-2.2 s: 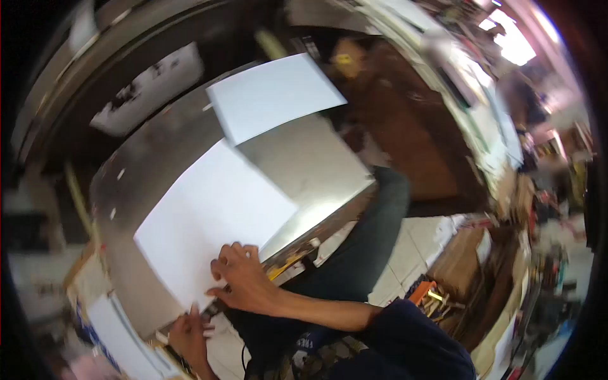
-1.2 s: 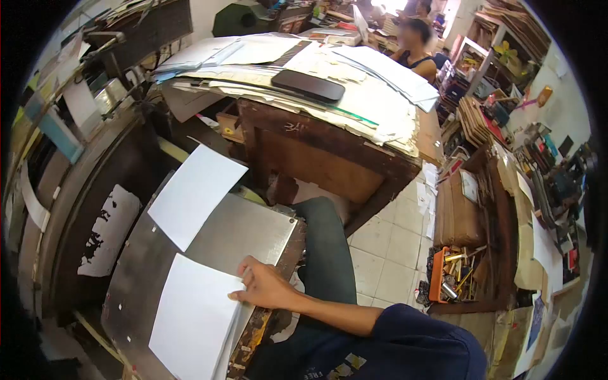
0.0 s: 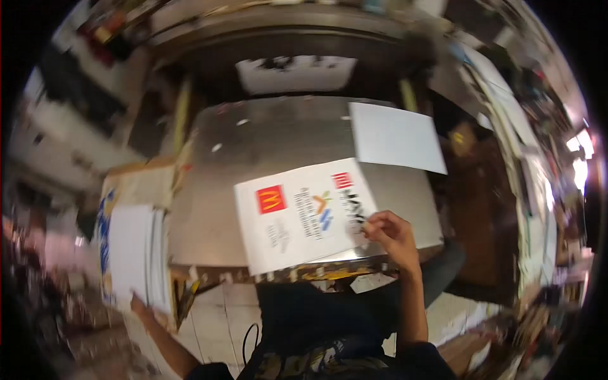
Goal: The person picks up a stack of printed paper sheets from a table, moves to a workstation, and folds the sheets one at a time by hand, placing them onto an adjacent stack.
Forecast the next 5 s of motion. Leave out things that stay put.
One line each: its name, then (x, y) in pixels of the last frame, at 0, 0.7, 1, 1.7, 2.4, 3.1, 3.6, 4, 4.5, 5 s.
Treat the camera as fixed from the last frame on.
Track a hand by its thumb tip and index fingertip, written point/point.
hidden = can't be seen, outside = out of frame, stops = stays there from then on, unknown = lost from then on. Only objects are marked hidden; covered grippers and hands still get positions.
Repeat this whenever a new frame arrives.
sheet printed with colorful logos: (304, 215) (313, 193) (313, 193) (313, 193) (313, 193) (313, 193) (313, 193) (313, 193) (313, 193) hidden
blank white paper sheet: (396, 137) (420, 122) (434, 113) (362, 227) (393, 242) (367, 247) (342, 227) (303, 249) (315, 255) (324, 174)

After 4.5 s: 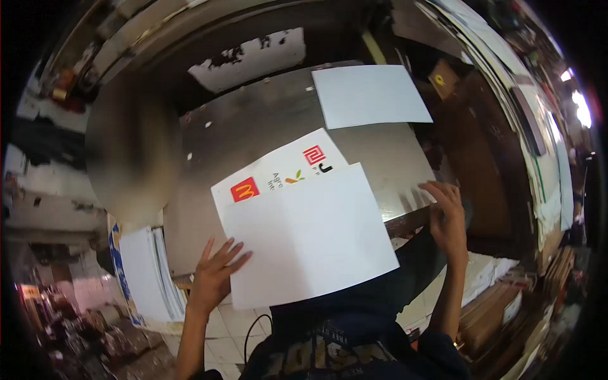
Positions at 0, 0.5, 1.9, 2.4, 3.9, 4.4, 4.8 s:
blank white paper sheet: (306, 237) (259, 173) (274, 197) (282, 191) (290, 190) (288, 192) (289, 187)
left hand: (235, 267)/(248, 252) (189, 222)/(168, 191) (244, 267)/(226, 235) (241, 266)/(228, 233) (244, 259)/(244, 269) (241, 257)/(242, 266) (216, 216)/(235, 218)
right hand: (433, 203)/(429, 181) (366, 160)/(367, 144) (337, 191)/(344, 163) (345, 189)/(351, 171) (288, 237)/(301, 229) (360, 211)/(363, 194) (364, 206)/(362, 192)

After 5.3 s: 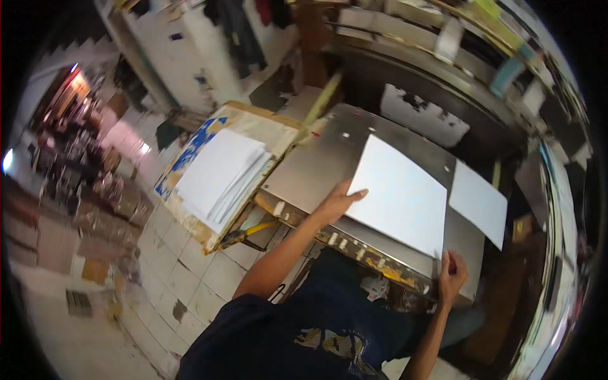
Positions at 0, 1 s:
blank white paper sheet: (399, 195) (219, 165)
left hand: (367, 189)/(367, 179) (212, 194)/(198, 189)

